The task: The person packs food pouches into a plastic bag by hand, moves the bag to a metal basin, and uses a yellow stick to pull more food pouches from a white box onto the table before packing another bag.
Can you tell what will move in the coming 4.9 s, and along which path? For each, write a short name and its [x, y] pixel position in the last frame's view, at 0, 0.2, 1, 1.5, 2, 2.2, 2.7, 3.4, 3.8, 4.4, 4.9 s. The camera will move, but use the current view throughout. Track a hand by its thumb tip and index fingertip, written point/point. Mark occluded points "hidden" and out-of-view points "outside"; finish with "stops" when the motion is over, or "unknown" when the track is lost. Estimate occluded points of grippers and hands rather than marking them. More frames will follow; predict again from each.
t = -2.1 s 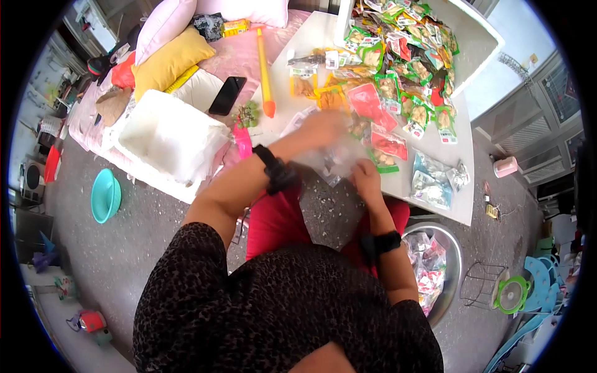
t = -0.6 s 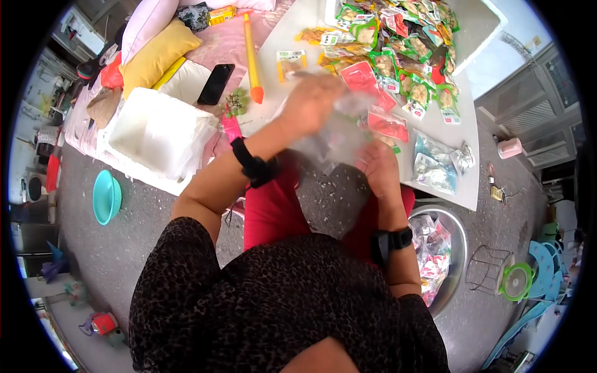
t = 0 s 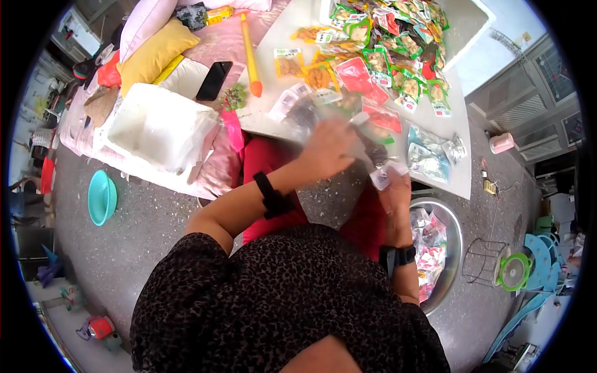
clear plastic bag: [312, 117] [307, 116] [308, 119] [312, 119] [313, 121] [310, 120] [322, 129] [392, 181] [440, 235] [408, 247] hidden
dark food pouch with white label: [375, 152] [383, 160] [362, 164] [349, 147] [318, 126] [308, 117] [316, 125] [389, 176] [437, 233] [406, 245] hidden
left hand: [350, 158]/[351, 134] [334, 155]/[333, 128] [327, 146]/[332, 131] [332, 153]/[333, 144] [331, 155]/[332, 148] [332, 157]/[336, 150] [337, 159]/[339, 150] [384, 221]/[389, 202] [336, 186]/[338, 177] [316, 187]/[316, 181] [304, 166]/[304, 161]
right hand: [390, 168]/[391, 158] [399, 180]/[402, 168] [381, 174]/[381, 163] [359, 154]/[359, 144] [344, 146]/[339, 146] [337, 132]/[334, 130] [351, 152]/[336, 149] [407, 190]/[400, 186] [452, 248]/[448, 248] [406, 271]/[404, 270] [421, 219]/[422, 216]

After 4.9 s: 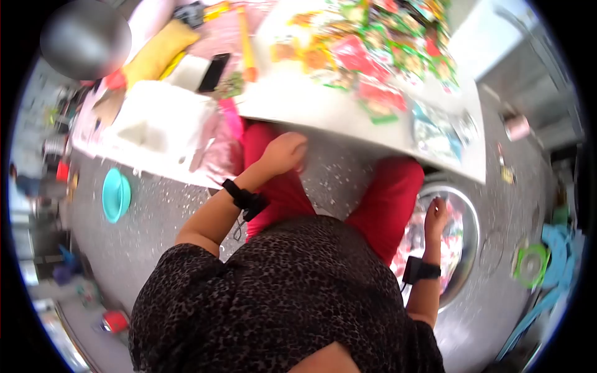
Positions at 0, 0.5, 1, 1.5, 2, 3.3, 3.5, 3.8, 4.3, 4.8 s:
clear plastic bag: hidden hidden [182, 133] [302, 141] [326, 131] [322, 99] [322, 96] [322, 97] [321, 99] [317, 98]
left hand: [301, 147]/[301, 142] [183, 122]/[178, 118] [173, 116]/[175, 115] [313, 161]/[318, 155] [300, 145]/[303, 140] [325, 111]/[323, 106] [331, 115]/[325, 103] [329, 113]/[327, 103] [331, 112]/[329, 107] [331, 112]/[328, 110]
right hand: [433, 204]/[434, 200] [402, 179]/[404, 173] [403, 178]/[406, 171] [386, 140]/[368, 138] [359, 134]/[354, 133] [338, 113]/[338, 114] [338, 113]/[336, 114] [350, 103]/[352, 101] [364, 102]/[375, 88] [392, 84]/[391, 80]

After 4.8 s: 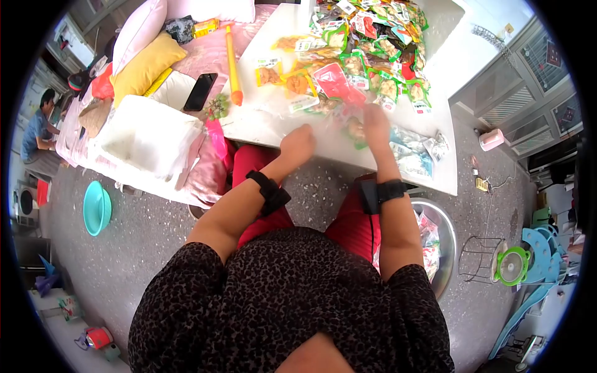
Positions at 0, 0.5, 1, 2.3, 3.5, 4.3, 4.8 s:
clear plastic bag: [298, 123] [291, 123] [291, 126] [286, 127] [290, 118] [283, 118] [279, 120]
red food pouch: [359, 112] [352, 130] [338, 144] [345, 147] [285, 116] stops
red food pouch: [331, 80] [331, 80] [331, 80] [331, 80] [331, 80] [353, 76] [344, 124]
right hand: [367, 110]/[367, 106] [341, 138]/[341, 131] [354, 149]/[362, 140] [366, 149]/[365, 144] [313, 127]/[313, 125] [357, 92]/[357, 90] [356, 142]/[355, 139]

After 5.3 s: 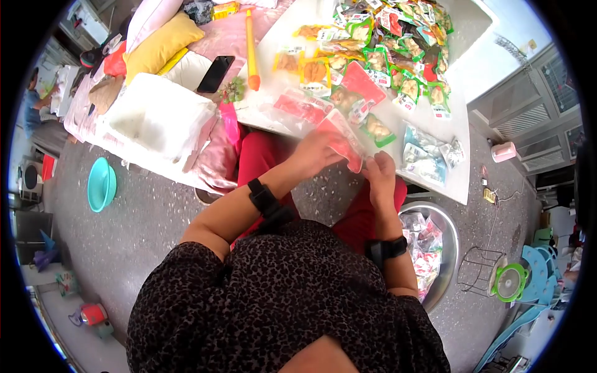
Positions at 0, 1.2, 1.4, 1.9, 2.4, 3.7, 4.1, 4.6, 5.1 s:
red food pouch: [302, 107] [302, 108] [299, 106] [299, 108] [295, 109] stops
red food pouch: [342, 140] [348, 140] [332, 131] [303, 113] [297, 111] [294, 119] stops
red food pouch: [363, 84] [363, 84] [363, 84] [363, 84] [364, 83] [360, 153] [356, 137] [373, 144] [350, 149]
left hand: [334, 137]/[341, 135] [328, 136]/[329, 132] [329, 139]/[329, 134] [326, 138]/[326, 131] [317, 139]/[320, 130] [335, 150]/[341, 141] [350, 145]/[359, 138] [333, 137]/[338, 119] [320, 131]/[318, 129]
right hand: [368, 160]/[375, 153] [361, 150]/[357, 151] [349, 136]/[347, 138] [330, 123]/[327, 124] [379, 100]/[382, 98] [387, 150]/[385, 143] [368, 164]/[365, 154] [387, 159]/[388, 154] [367, 159]/[365, 153]

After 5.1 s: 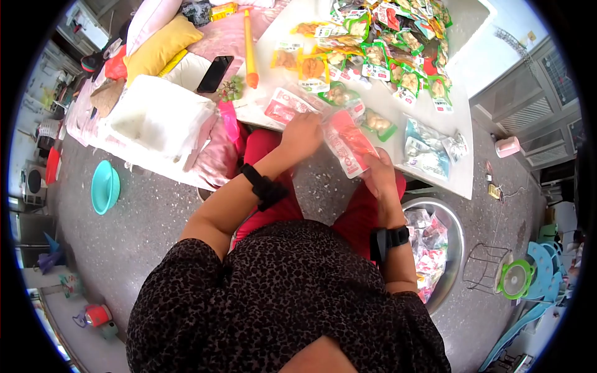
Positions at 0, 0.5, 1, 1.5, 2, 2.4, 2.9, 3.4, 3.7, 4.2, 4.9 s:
clear plastic bag: [295, 110] [295, 111] [301, 112] [302, 111] [310, 111] [320, 117] [350, 172] [436, 247] [410, 276] [406, 246] hidden
red food pouch: [289, 107] [289, 108] [285, 108] [287, 107] [293, 100] [309, 130] [383, 194] [441, 255] [417, 278] hidden hidden
red food pouch: [289, 110] [287, 110] [286, 110] [287, 109] [295, 102] [317, 132] [384, 196] [440, 256] [416, 279] hidden hidden
red food pouch: [349, 143] [336, 133] [306, 107] [295, 101] [299, 97] [330, 138] [399, 204] [441, 258] [418, 281] hidden hidden
clear bag of red pouches: hidden hidden hidden hidden hidden hidden [453, 301] [448, 297] [447, 295] [446, 294] [441, 284]
left hand: [319, 126]/[317, 124] [323, 130]/[324, 120] [327, 133]/[332, 121] [315, 146]/[322, 128] [296, 117]/[300, 111] [302, 79]/[306, 78] [358, 155]/[364, 152] [305, 175]/[306, 174] [306, 173]/[306, 173] [306, 171]/[306, 171] [300, 157]/[301, 155]
right hand: [366, 153]/[365, 147] [350, 134]/[343, 123] [333, 129]/[332, 126] [338, 123]/[338, 117] [345, 113]/[345, 111] [381, 105]/[381, 97] [403, 190]/[405, 185] [443, 256]/[443, 258] [425, 283]/[425, 285] [460, 294]/[460, 293] [435, 218]/[436, 215]

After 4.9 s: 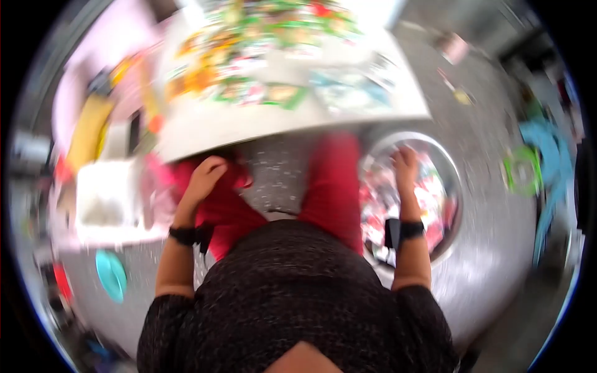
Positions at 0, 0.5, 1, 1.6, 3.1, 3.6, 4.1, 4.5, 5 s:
green-edged food pouch: [283, 95] [283, 95] [283, 95] [283, 95] [283, 95] [280, 92] [275, 111] [301, 89] [265, 107]
clear plastic bag: hidden hidden [132, 206] [180, 166] [227, 126] [220, 119] [214, 122] [208, 125] [202, 130]
left hand: [222, 168]/[223, 165] [119, 187]/[115, 186] [116, 197]/[119, 198] [176, 157]/[182, 159] [224, 136]/[228, 138] [217, 124]/[216, 125] [225, 127]/[224, 126] [234, 128]/[233, 127] [236, 127]/[234, 126]
right hand: [396, 154]/[396, 151] [333, 148]/[335, 139] [331, 148]/[331, 141] [271, 145]/[271, 136] [236, 127]/[235, 130] [280, 103]/[278, 91] [285, 118]/[283, 108] [291, 96]/[288, 88] [264, 110]/[264, 97]

